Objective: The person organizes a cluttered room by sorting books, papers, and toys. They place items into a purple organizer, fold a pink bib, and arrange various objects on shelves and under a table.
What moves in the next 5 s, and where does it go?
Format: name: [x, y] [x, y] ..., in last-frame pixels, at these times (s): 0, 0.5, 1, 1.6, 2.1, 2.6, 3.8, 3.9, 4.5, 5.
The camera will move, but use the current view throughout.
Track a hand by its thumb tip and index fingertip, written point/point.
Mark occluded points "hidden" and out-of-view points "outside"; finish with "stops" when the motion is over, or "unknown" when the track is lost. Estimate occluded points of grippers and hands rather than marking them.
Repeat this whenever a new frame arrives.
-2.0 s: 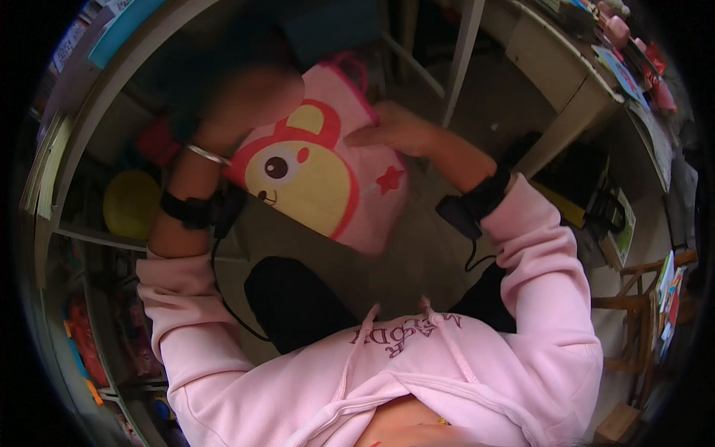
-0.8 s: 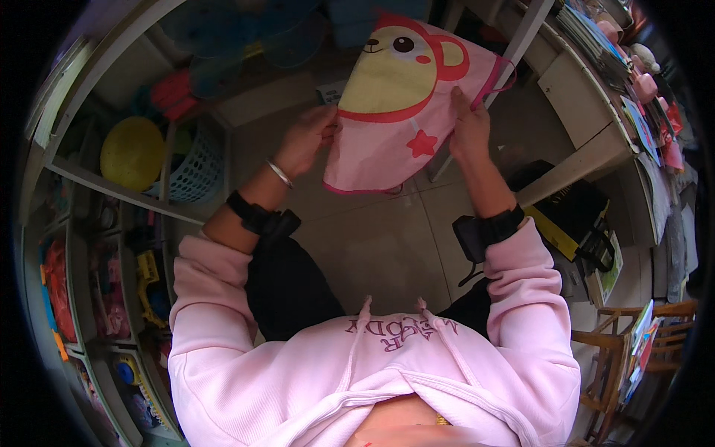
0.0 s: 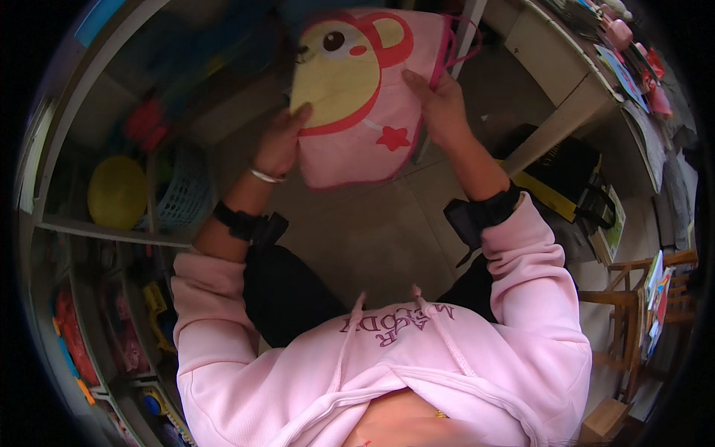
pink cartoon bib: [360, 95] [430, 80] hidden hidden hidden outside outside outside outside hidden
right hand: [409, 72]/[405, 63] [495, 88]/[491, 82] unknown

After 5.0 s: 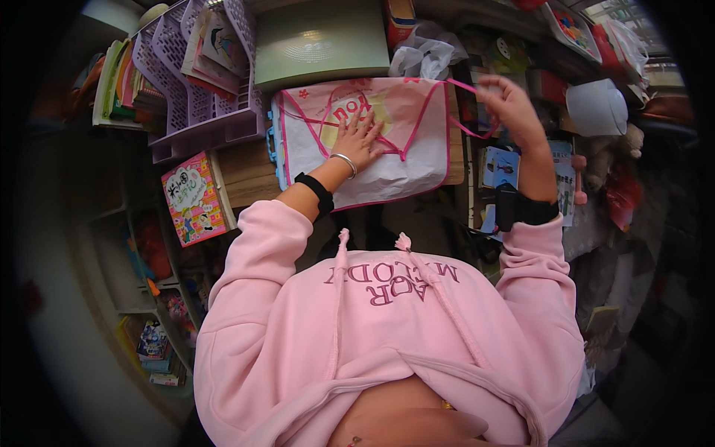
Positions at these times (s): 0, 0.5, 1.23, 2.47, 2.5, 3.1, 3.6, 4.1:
pink cartoon bib: [366, 140] [360, 143] [334, 128] [329, 145] [329, 145] [361, 149] [366, 155] [367, 159]
right hand: [479, 92]/[476, 87] [374, 125]/[373, 111] [345, 147]/[351, 144] [373, 197]/[376, 188] [373, 195]/[375, 189] [437, 168]/[438, 162] [341, 157]/[334, 125] [339, 187]/[332, 168]

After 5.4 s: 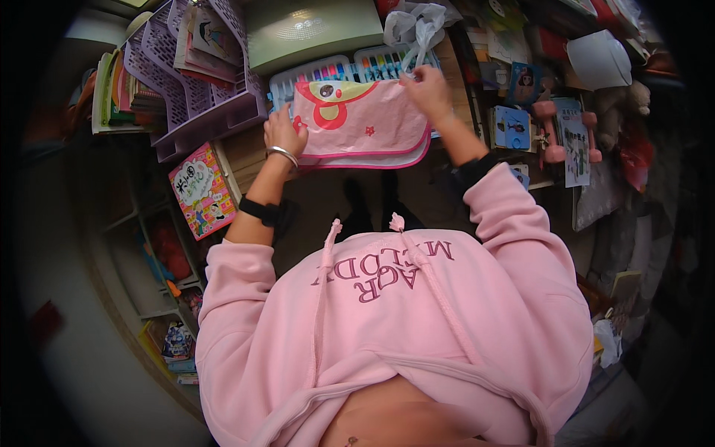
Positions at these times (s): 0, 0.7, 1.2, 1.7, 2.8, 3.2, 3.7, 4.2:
pink cartoon bib: [360, 121] [363, 116] [369, 118] [373, 112] [368, 119] [374, 115] [364, 107] [378, 113]
left hand: [298, 126]/[285, 104] [294, 70]/[294, 66] [301, 143]/[285, 142] [302, 147]/[300, 155] [351, 146]/[338, 115] unknown
right hand: [404, 78]/[415, 75] [430, 80]/[430, 80] [431, 106]/[447, 101] [428, 132]/[436, 133] [318, 82]/[308, 88] [317, 77]/[314, 75] [338, 64]/[338, 52] [388, 88]/[383, 84]

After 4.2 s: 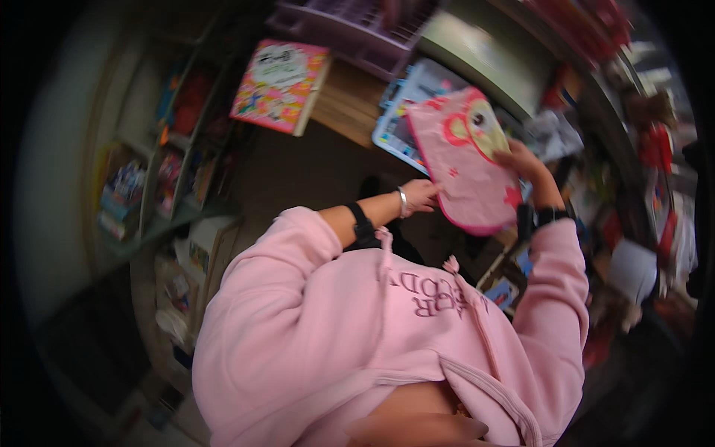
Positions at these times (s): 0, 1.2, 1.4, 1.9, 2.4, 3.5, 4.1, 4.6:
pink cartoon bib: [469, 162] [328, 255] [328, 263] [367, 225] [393, 182] [487, 135] [397, 104] [411, 96]
left hand: [442, 185]/[441, 192] [279, 238]/[306, 241] [294, 259]/[308, 250] [311, 226]/[324, 223] [369, 184]/[372, 180] [439, 118]/[448, 117] [378, 76]/[388, 80] [382, 61]/[380, 59]
right hand: [495, 154]/[492, 147] [394, 259]/[387, 265] [382, 268]/[373, 255] [386, 246]/[392, 235] [411, 192]/[413, 187] [489, 151]/[493, 143] [407, 118]/[406, 112] [412, 104]/[413, 102]

